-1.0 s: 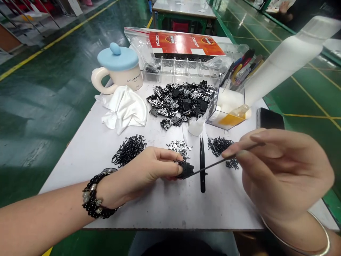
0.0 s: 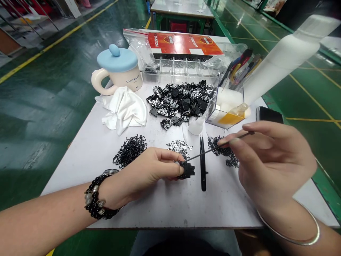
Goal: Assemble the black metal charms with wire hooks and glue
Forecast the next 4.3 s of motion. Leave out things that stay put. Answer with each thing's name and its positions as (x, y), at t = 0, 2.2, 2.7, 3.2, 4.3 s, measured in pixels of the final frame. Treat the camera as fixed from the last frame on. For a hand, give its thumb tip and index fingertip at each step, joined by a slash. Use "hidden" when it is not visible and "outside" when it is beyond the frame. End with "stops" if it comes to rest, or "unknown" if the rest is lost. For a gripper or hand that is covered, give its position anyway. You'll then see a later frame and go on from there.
thin metal rod tool: (217, 147) hidden hidden (268, 97) (253, 97)
black metal charm: (186, 170) (185, 170) (185, 170) (185, 163) (189, 174)
left hand: (186, 172)/(188, 174) (183, 171)/(184, 166) (185, 169)/(184, 165) (178, 168)/(182, 159) (176, 175)/(194, 169)

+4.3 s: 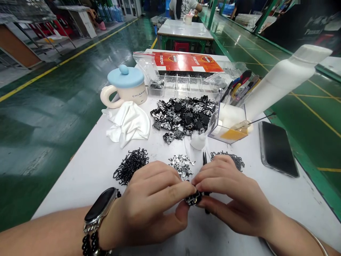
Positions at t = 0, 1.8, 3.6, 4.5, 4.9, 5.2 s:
black metal charm: (193, 198) hidden hidden hidden hidden (164, 131)
black and silver metal charm: (168, 137) (168, 137) (168, 137) (168, 139) (165, 143) (163, 146)

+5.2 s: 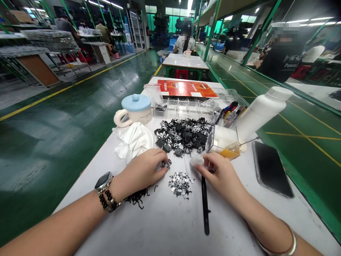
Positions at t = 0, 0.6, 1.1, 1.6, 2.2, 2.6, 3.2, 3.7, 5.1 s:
black and silver metal charm: (166, 164) (192, 204) (192, 203) (192, 202) (192, 202) (193, 203) (201, 226) (198, 221) (197, 220)
small white glue bottle: (197, 160) (258, 177) (249, 203) (249, 205) (253, 206) (251, 206) (200, 157) stops
left hand: (167, 167)/(169, 166) (189, 215)/(193, 194) (189, 215)/(189, 191) (190, 215)/(189, 192) (189, 215)/(189, 191) (189, 215)/(189, 191) (196, 238)/(200, 224) (192, 230)/(199, 218) (192, 233)/(195, 212)
right hand: (198, 165)/(202, 165) (262, 174)/(250, 178) (242, 199)/(237, 196) (241, 203)/(237, 196) (243, 200)/(240, 199) (245, 206)/(238, 199) (200, 163)/(206, 154) (196, 179)/(195, 182) (210, 199)/(206, 199)

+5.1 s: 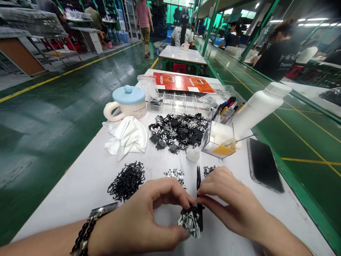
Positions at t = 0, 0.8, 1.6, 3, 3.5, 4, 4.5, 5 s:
black and silver metal charm: (190, 221) (185, 201) (189, 207) (189, 205) (189, 206) (191, 211) stops
left hand: (185, 234)/(189, 212) (178, 210)/(185, 194) (185, 218)/(190, 199) (182, 212)/(189, 198) (182, 212)/(190, 199) (180, 218)/(192, 205) stops
right hand: (204, 197)/(200, 198) (197, 202)/(196, 196) (192, 212)/(193, 205) (198, 203)/(200, 208) (201, 206)/(203, 213) (202, 208)/(202, 214) (197, 210)/(200, 214) (195, 210)/(195, 213)

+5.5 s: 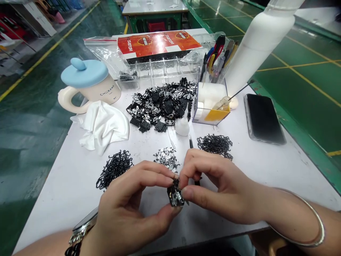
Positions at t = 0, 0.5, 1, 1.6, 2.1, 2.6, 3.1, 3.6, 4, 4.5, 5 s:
black and silver metal charm: (176, 195) (180, 198) (182, 202) (180, 195) (179, 189) (177, 186) (178, 185) (181, 185) (181, 186) (178, 185) (176, 183)
left hand: (171, 200)/(175, 187) (179, 206)/(179, 188) (180, 213)/(183, 191) (179, 203)/(181, 183) (175, 197)/(182, 183) (171, 194)/(178, 180) (169, 193)/(178, 180) (177, 192)/(183, 178) (174, 195)/(181, 180) (177, 193)/(178, 176) (173, 192)/(174, 175)
right hand: (182, 195)/(183, 195) (184, 204)/(187, 199) (187, 203)/(190, 203) (184, 193)/(187, 192) (187, 187)/(185, 190) (187, 178)/(186, 183) (193, 179)/(186, 183) (199, 188)/(189, 192) (194, 182)/(190, 189) (181, 178)/(184, 183) (179, 175)/(180, 180)

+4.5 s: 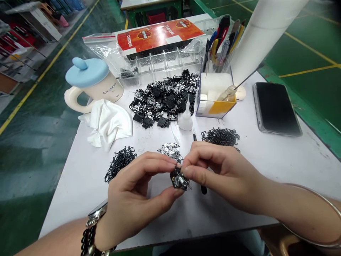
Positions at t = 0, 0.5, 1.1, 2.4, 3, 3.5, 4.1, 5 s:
black and silver metal charm: (180, 179) (178, 177) (177, 176) (175, 174) (173, 176) (174, 171) (180, 174) (179, 181)
left hand: (179, 187)/(179, 170) (176, 186)/(175, 169) (173, 185)/(173, 169) (178, 182)/(172, 170) (173, 185)/(169, 172) (171, 179)/(172, 159) (174, 181)/(176, 163) (178, 188)/(171, 182)
right hand: (183, 172)/(187, 177) (180, 169)/(182, 174) (178, 172)/(182, 175) (177, 171)/(183, 178) (187, 182)/(179, 183) (185, 183)/(180, 168) (183, 186)/(181, 165) (184, 190)/(177, 175)

